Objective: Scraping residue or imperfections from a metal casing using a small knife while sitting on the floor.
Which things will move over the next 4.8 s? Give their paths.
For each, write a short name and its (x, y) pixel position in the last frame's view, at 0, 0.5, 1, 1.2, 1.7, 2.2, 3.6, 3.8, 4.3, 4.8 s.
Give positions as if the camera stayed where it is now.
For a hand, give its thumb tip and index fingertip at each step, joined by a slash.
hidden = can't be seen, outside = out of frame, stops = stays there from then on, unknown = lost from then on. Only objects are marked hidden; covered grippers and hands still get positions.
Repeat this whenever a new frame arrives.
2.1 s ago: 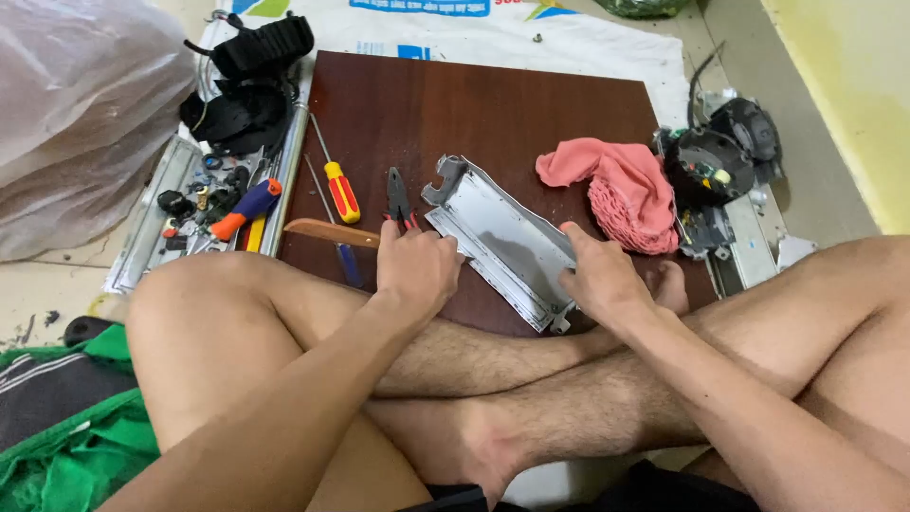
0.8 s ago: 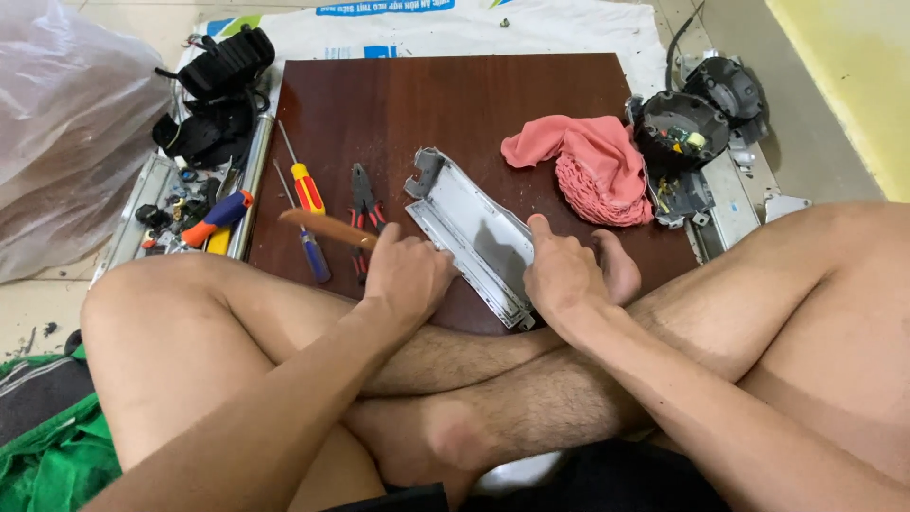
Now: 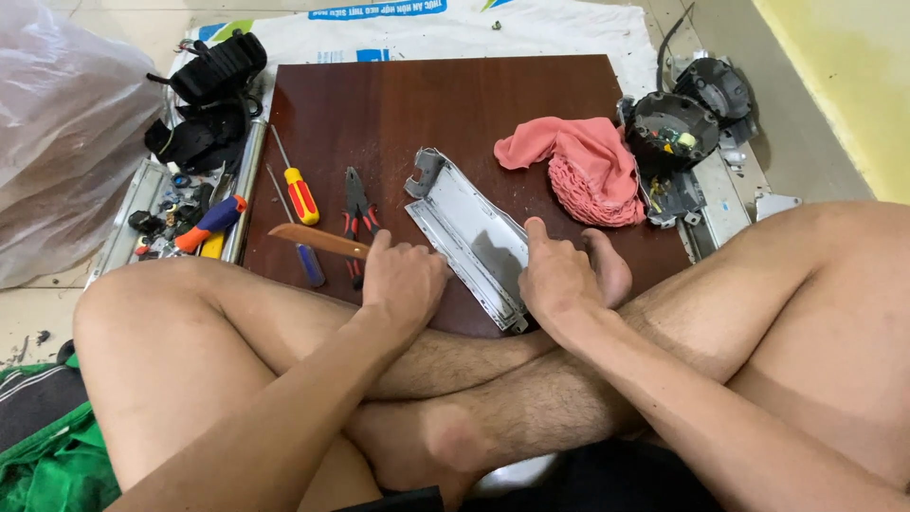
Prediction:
small wooden-handled knife: (340, 245) (339, 246) (344, 251) (342, 250) (343, 247) (347, 247) (338, 254) (331, 258) (323, 258) (316, 252)
left hand: (437, 269)/(427, 276) (441, 272)/(429, 278) (447, 275)/(434, 285) (437, 274)/(430, 284) (435, 271)/(428, 281) (448, 276)/(433, 282) (442, 271)/(430, 280) (439, 266)/(423, 279) (424, 260)/(417, 277) (410, 253)/(406, 271)

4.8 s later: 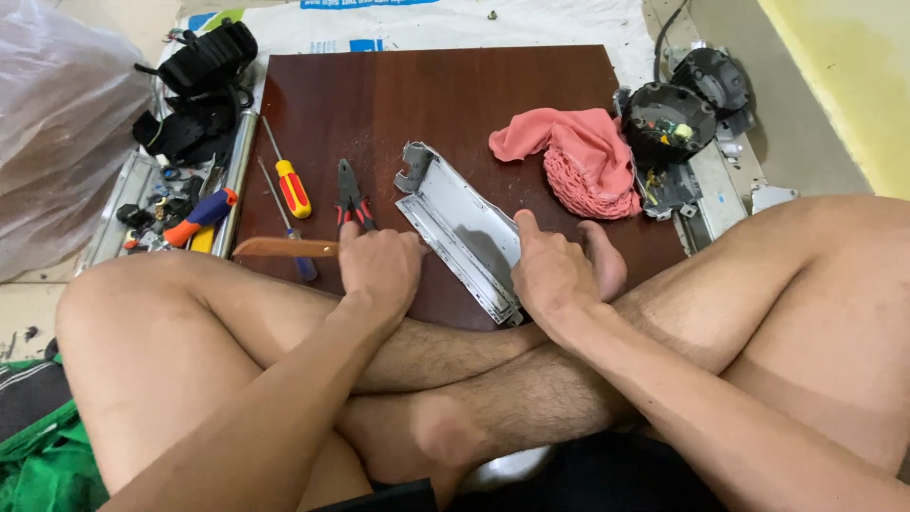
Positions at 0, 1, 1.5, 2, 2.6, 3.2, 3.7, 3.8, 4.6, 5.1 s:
small wooden-handled knife: (310, 249) (309, 243) (311, 243) (316, 234) (322, 244) (325, 241) (317, 243) (317, 245) (306, 254) (288, 248)
left hand: (405, 249)/(401, 268) (401, 252)/(401, 266) (400, 254)/(402, 269) (405, 251)/(408, 262) (410, 259)/(413, 269) (420, 258)/(416, 268) (407, 251)/(411, 266) (410, 254)/(413, 268) (389, 239)/(395, 252) (390, 229)/(380, 241)

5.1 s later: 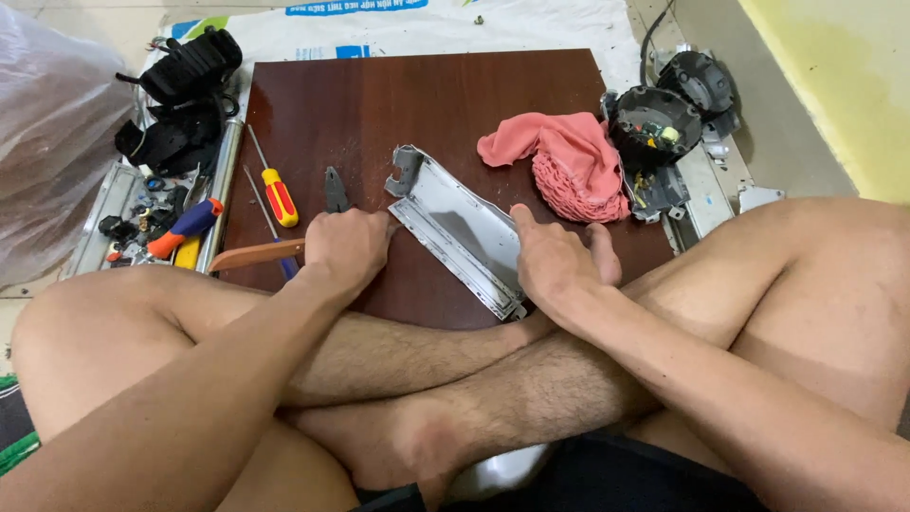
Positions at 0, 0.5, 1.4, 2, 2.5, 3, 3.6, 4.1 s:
small wooden-handled knife: (279, 250) (274, 261) (272, 235) (292, 257) (277, 257) (281, 232) (286, 265) (282, 275)
left hand: (383, 230)/(373, 242) (384, 234)/(375, 251) (384, 238)/(367, 244) (386, 247)/(389, 261) (385, 238)/(370, 256) (374, 232)/(368, 244) (375, 244)/(373, 257) (387, 240)/(364, 242)
right hand: (540, 255)/(522, 234) (538, 260)/(519, 241) (530, 261)/(513, 247) (529, 257)/(512, 240) (529, 259)/(512, 240) (529, 258)/(510, 243) (523, 257)/(512, 244) (523, 262)/(506, 246)

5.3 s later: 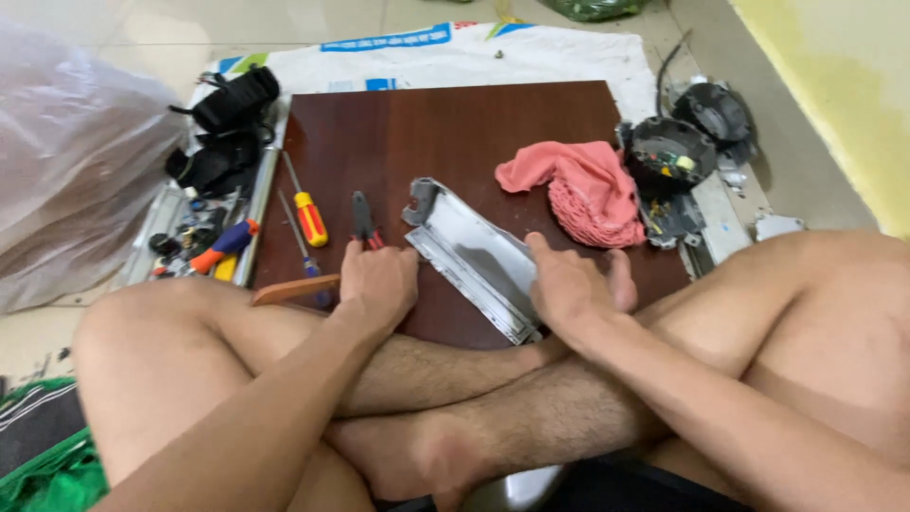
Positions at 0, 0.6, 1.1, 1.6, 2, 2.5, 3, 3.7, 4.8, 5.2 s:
small wooden-handled knife: (314, 284) (313, 275) (304, 274) (299, 271) (304, 272) (306, 272) (306, 272) (312, 267) (299, 258) (304, 281)
left hand: (399, 268)/(402, 276) (398, 275)/(404, 276) (406, 271)/(400, 273) (398, 263)/(390, 270) (391, 266)/(391, 274) (388, 269)/(391, 274) (387, 267)/(390, 274) (395, 260)/(400, 275) (390, 263)/(383, 276) (397, 258)/(386, 267)
right hand: (551, 290)/(536, 259) (517, 268)/(527, 241) (526, 274)/(519, 238) (524, 278)/(508, 242) stops

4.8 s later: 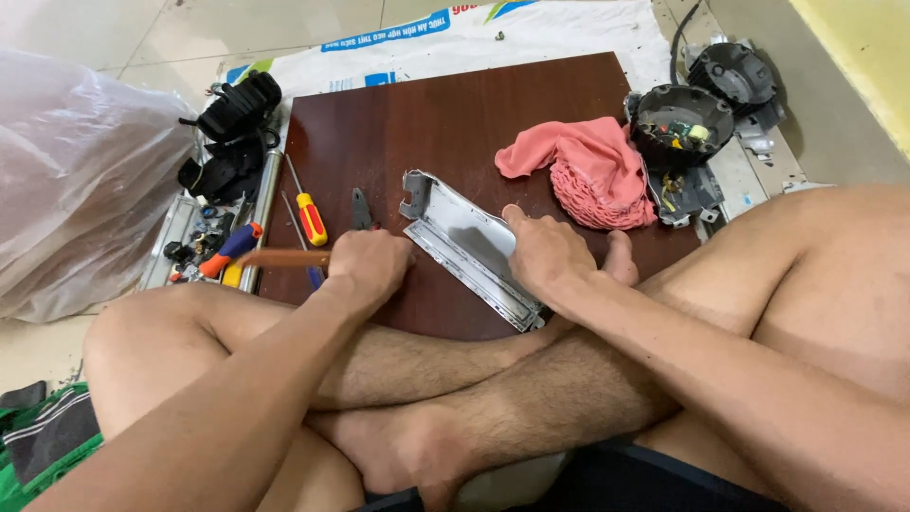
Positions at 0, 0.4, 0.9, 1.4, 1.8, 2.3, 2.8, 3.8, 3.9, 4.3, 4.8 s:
small wooden-handled knife: (304, 257) (312, 280) (314, 296) (319, 257) (315, 271) (330, 269) (332, 284) (317, 293) stops
left hand: (394, 256)/(389, 269) (401, 250)/(392, 261) (403, 248)/(389, 251) (399, 252)/(397, 259) (396, 242)/(395, 252) (404, 262)/(405, 274) (429, 270)/(424, 280) (406, 268)/(406, 282) (411, 269)/(411, 280) (401, 274)/(409, 281) (410, 271)/(416, 280)

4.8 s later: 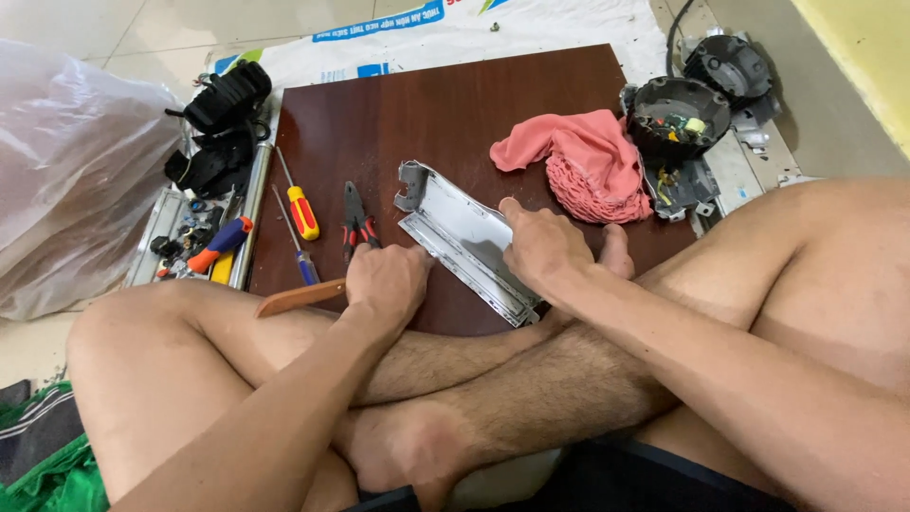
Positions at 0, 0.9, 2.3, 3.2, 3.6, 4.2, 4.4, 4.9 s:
small wooden-handled knife: (320, 292) (319, 285) (325, 289) (328, 292) (326, 286) (286, 263) stops
left hand: (408, 267)/(413, 277) (412, 268)/(414, 277) (410, 259)/(407, 266) (432, 262)/(419, 276) (425, 264)/(421, 277) (387, 235)/(376, 246) (383, 239)/(374, 254) (365, 242)/(366, 256)

